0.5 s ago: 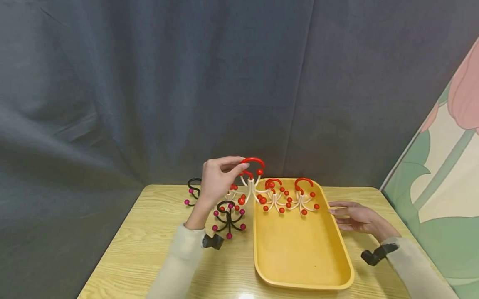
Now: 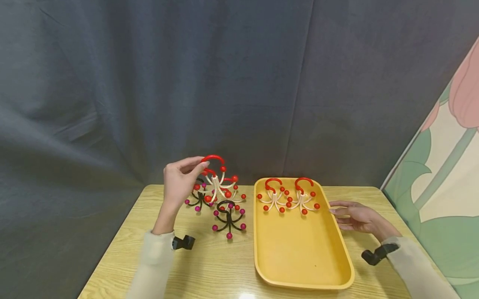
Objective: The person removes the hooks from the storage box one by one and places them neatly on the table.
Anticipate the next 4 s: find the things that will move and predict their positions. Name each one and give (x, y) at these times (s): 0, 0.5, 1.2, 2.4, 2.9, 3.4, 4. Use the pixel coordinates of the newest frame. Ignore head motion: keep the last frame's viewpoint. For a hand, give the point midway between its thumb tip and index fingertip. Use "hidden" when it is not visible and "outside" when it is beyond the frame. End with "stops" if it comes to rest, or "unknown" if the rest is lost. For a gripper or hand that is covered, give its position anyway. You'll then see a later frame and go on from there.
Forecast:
red and cream multi-prong hook: (216, 180) (196, 194) (198, 207) (197, 216) stops
left hand: (213, 162) (193, 178) (194, 193) (195, 201) (195, 203) (194, 203) (199, 188)

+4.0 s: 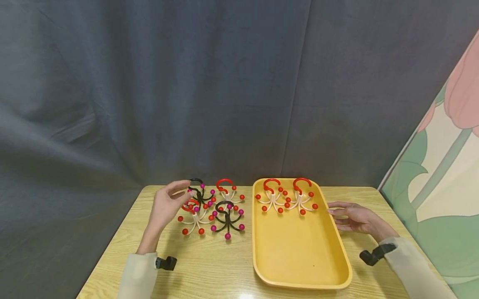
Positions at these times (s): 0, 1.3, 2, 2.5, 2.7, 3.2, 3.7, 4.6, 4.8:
red and cream multi-prong hook: (272, 196) (272, 196) (273, 196) (273, 195) (273, 196) (273, 195) (274, 191) (263, 186) (255, 187)
left hand: (198, 188) (272, 178) (276, 180) (273, 183) (274, 184) (275, 182) (276, 178) (265, 169) (257, 170)

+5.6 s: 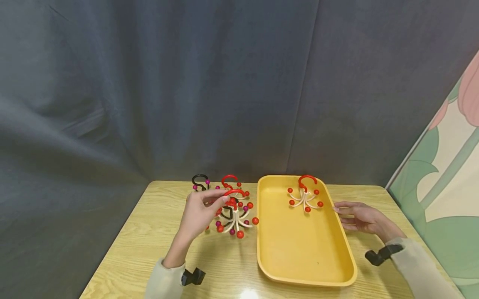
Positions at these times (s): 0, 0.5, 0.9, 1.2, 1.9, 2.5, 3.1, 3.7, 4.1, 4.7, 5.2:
red and cream multi-prong hook: (236, 213) (233, 230) (234, 238) (233, 241) (231, 239) (231, 240) (226, 236) stops
left hand: (234, 196) (233, 214) (235, 222) (236, 225) (232, 225) (232, 227) (242, 216) (270, 199) (288, 188) (299, 176) (303, 174)

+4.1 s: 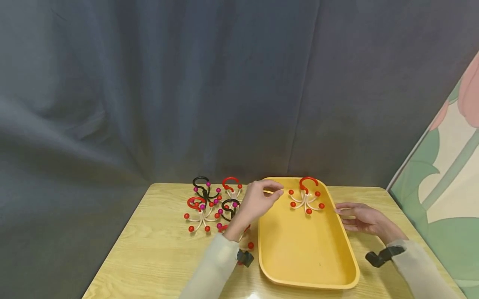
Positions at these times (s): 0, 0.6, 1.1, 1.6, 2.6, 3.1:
red and cream multi-prong hook: (307, 196) (307, 196) (307, 196) (307, 196) (306, 195) (300, 183)
left hand: (289, 190) (300, 178) (304, 176) (308, 178) (311, 181) (306, 169)

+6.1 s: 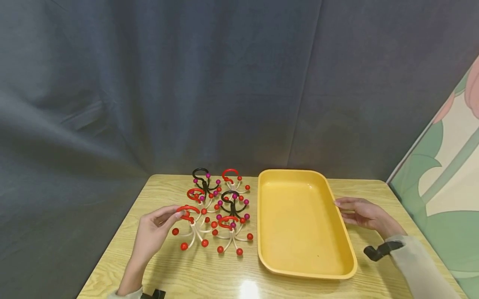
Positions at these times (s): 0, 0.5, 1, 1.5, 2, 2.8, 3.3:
left hand: (188, 211) (190, 216) (188, 218) (190, 221) (191, 221) (190, 218) (185, 211)

